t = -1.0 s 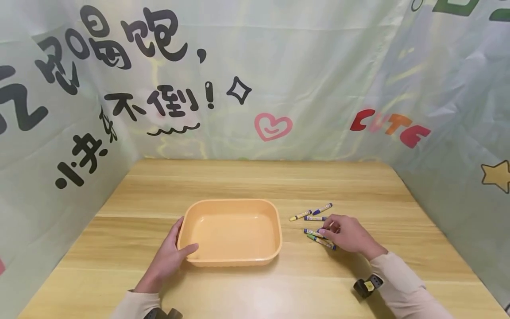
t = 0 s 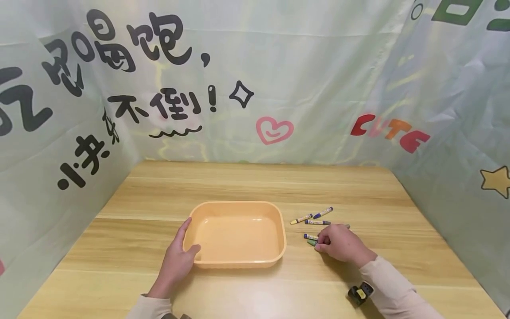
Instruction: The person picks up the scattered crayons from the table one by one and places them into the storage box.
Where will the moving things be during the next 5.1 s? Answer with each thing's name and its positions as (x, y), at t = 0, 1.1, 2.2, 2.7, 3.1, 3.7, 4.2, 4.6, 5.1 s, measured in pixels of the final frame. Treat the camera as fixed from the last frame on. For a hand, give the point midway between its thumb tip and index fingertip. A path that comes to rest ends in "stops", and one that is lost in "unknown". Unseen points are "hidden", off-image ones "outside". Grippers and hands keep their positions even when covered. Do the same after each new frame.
green crayon: (315, 244) (309, 227) (280, 212) (266, 215) (254, 220) (250, 226) (252, 233) stops
right hand: (322, 249) (309, 222) (282, 206) (267, 209) (254, 217) (252, 225) (257, 231) (258, 230) (263, 213)

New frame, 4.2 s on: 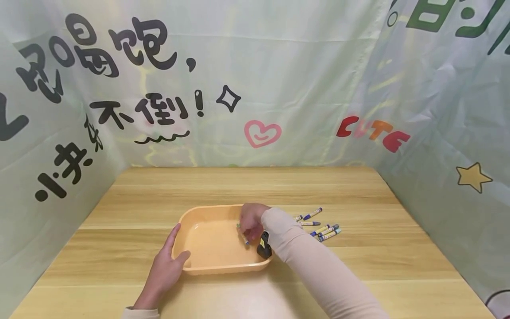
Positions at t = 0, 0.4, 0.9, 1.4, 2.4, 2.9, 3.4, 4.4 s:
gray crayon: (309, 223) (309, 223) (309, 223) (309, 223) (307, 224) (307, 223) (303, 213) (280, 202)
right hand: (248, 234) (248, 233) (253, 216) (289, 208) (314, 227) (314, 226) (312, 217) (285, 207)

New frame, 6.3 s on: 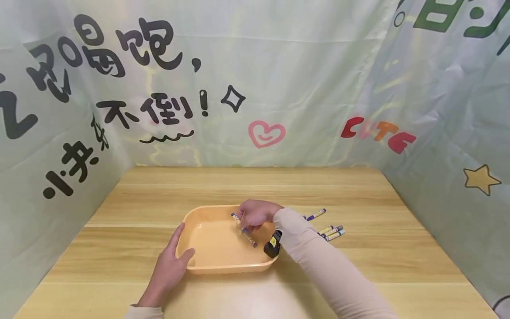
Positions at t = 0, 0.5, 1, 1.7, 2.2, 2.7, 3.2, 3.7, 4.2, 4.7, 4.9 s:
gray crayon: (239, 222) (240, 234) (241, 236) stops
dark blue crayon: (316, 214) (316, 214) (316, 214) (316, 214) (316, 214) (316, 214) (315, 216) (314, 213) (305, 205) (293, 204) (287, 206)
right hand: (244, 227) (245, 237) (246, 236) (261, 212) (295, 206) (319, 215) (322, 219) (322, 216) (309, 207) (296, 205) (291, 207)

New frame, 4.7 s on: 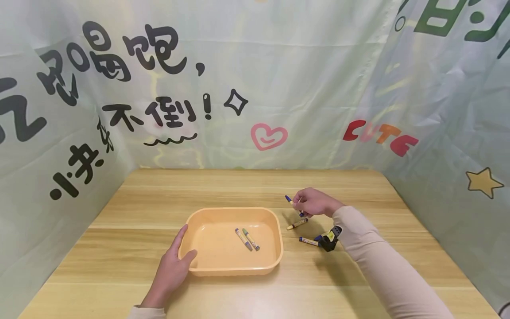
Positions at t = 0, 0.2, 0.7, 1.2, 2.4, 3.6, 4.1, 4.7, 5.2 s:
dark blue crayon: (295, 206) (289, 207) (274, 209) (257, 215) (236, 237) (220, 251) stops
right hand: (298, 207) (293, 209) (278, 211) (261, 217) (241, 241) (255, 218) (283, 208) (299, 224) (300, 223)

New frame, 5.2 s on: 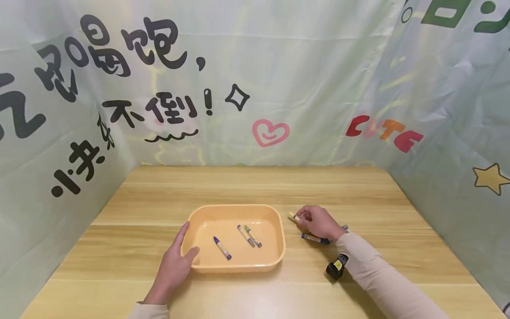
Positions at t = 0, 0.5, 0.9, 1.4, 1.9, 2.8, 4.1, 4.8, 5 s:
yellow crayon: (297, 219) (299, 210) (293, 205) (273, 199) (249, 199) (233, 228) (230, 241) stops
right hand: (302, 220) (300, 208) (295, 202) (275, 197) (250, 196) (233, 228) (232, 227) (283, 209) (303, 211)

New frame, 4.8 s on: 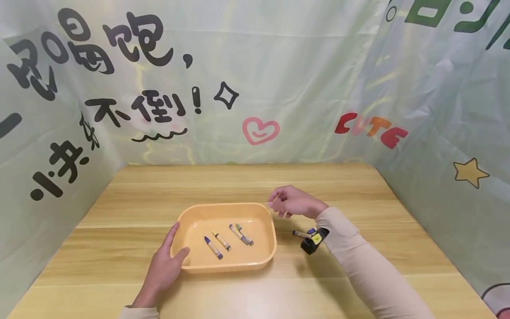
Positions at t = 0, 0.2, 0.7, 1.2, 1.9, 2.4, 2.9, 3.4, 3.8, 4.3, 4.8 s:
blue crayon: (312, 231) (312, 231) (312, 231) (317, 228) (314, 218) (309, 210) (298, 209) (279, 209) (263, 210) (242, 214) (234, 229)
right hand: (273, 207) (294, 209) (320, 224) (322, 229) (320, 220) (311, 212) (298, 207) (279, 207) (263, 208) (243, 213) (234, 229)

